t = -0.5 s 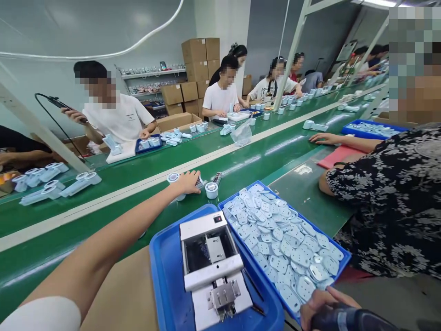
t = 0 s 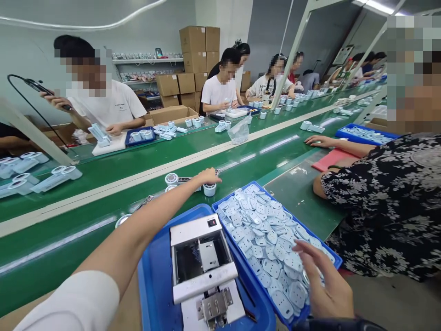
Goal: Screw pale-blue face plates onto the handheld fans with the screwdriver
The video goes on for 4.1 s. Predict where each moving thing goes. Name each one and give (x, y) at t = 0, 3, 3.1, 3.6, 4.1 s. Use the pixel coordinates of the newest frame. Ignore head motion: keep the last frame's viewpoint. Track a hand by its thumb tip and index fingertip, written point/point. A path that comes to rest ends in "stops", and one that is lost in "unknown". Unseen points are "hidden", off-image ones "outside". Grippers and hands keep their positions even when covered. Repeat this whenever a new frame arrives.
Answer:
pair of pale-blue handheld fans: (210, 185) outside outside outside outside
left hand: (220, 180)/(216, 174) outside outside outside outside
right hand: (299, 258)/(291, 243) outside outside outside outside

